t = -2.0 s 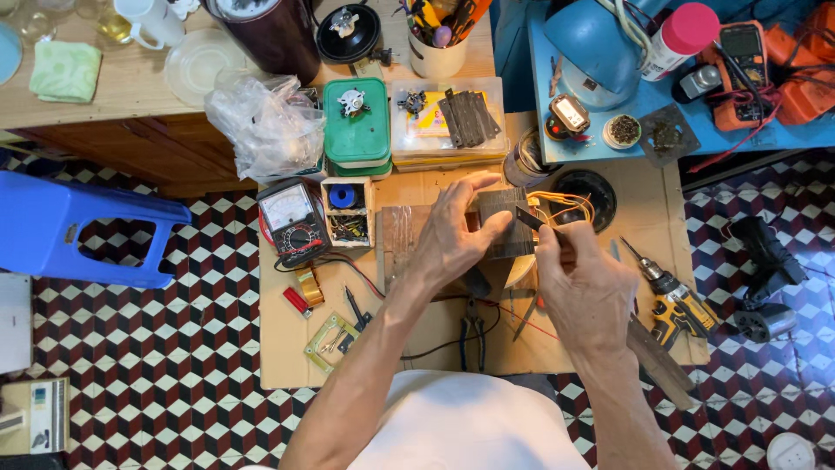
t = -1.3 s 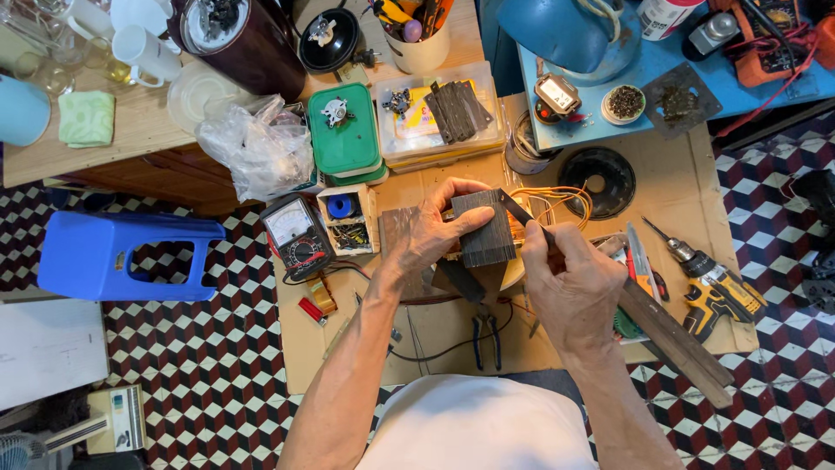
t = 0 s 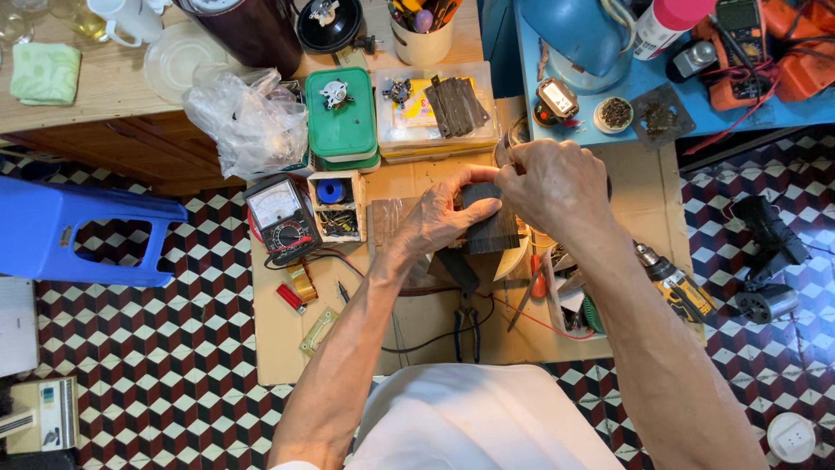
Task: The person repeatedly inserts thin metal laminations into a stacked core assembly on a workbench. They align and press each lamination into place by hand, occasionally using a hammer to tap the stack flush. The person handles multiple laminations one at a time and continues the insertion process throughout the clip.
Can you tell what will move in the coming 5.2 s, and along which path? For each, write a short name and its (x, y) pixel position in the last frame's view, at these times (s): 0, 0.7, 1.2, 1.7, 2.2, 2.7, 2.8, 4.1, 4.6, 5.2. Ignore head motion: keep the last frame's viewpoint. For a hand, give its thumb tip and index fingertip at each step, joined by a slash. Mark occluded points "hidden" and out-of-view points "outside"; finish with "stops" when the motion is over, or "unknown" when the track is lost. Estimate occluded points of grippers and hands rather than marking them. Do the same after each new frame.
thin dark metal lamination strip: (504, 153) (504, 184) hidden hidden hidden hidden hidden hidden hidden hidden
thin dark metal lamination strip: hidden hidden (451, 262) (451, 262) (456, 261) (573, 279) (589, 243) (556, 190) (550, 191) (509, 192)
left hand: (495, 206)/(498, 179) (495, 202)/(494, 188) (491, 207)/(493, 189) (397, 207)/(403, 206) (439, 253)/(427, 246) (441, 227)/(419, 205) (482, 214)/(461, 179) (504, 207)/(496, 187) (503, 210)/(495, 187) (485, 198)/(496, 187)
right hand: (506, 169)/(518, 174) (507, 169)/(523, 187) (500, 180)/(533, 192) (507, 268)/(513, 269) (477, 277)/(488, 270) (598, 293)/(604, 285) (611, 253)/(614, 239) (560, 208)/(564, 193) (549, 207)/(552, 194) (505, 181)/(508, 169)

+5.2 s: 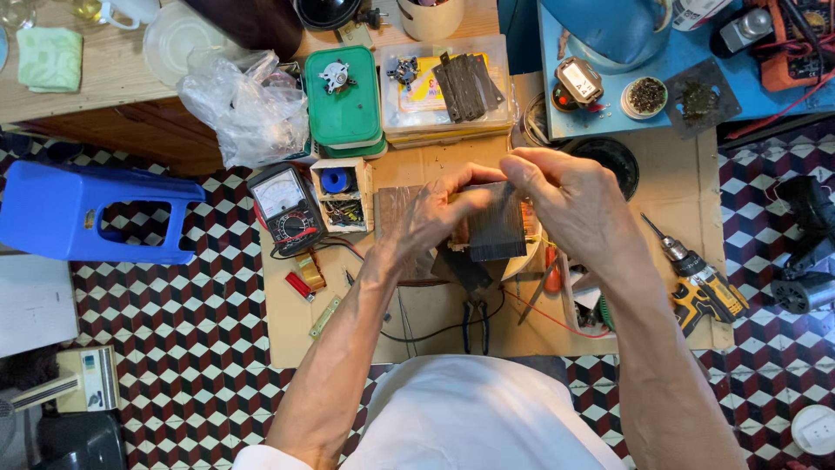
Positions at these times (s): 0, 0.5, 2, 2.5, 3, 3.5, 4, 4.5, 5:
thin dark metal lamination strip: hidden (456, 269) (454, 264) (498, 309) (576, 237) (565, 187) (558, 186) (546, 182) (529, 181)
left hand: (485, 193)/(500, 178) (462, 160)/(493, 189) (442, 249)/(434, 235) (469, 310)/(463, 274) (502, 228)/(494, 200) (516, 199)/(502, 175) (513, 198)/(500, 178) (514, 197)/(499, 176) (512, 202)/(490, 172)
right hand: (506, 175)/(513, 160) (505, 190)/(522, 168) (475, 278)/(484, 269) (533, 324)/(534, 307) (581, 246)/(576, 226) (562, 202)/(573, 186) (558, 202)/(566, 186) (544, 200)/(555, 185) (512, 223)/(523, 201)

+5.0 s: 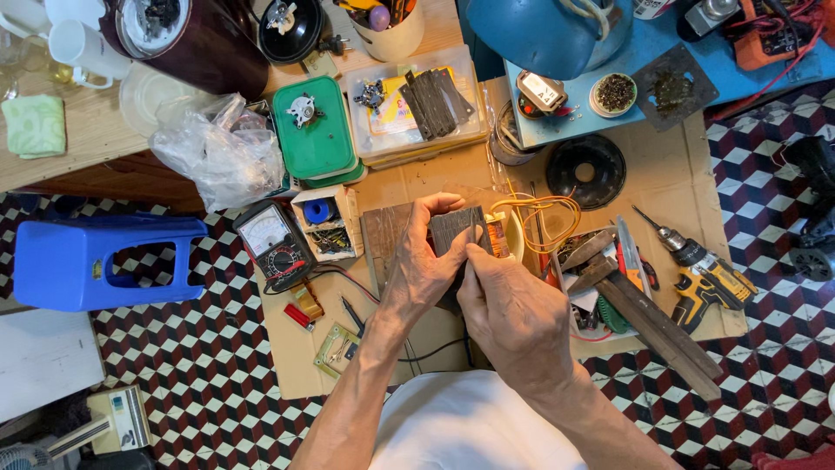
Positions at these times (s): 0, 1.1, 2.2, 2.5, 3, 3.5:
thin dark metal lamination strip: hidden (442, 295) (442, 295) (442, 295) (436, 285) (409, 297)
left hand: (478, 233)/(456, 201) (462, 238)/(477, 211) (390, 205)/(419, 191) (410, 263)/(416, 260) (409, 247)/(415, 249) (379, 267)/(390, 269)
right hand: (471, 265)/(476, 247) (481, 220)/(507, 171) (501, 212)/(521, 182) (476, 311)/(484, 293) (481, 302)/(485, 287) (490, 295)/(496, 285)

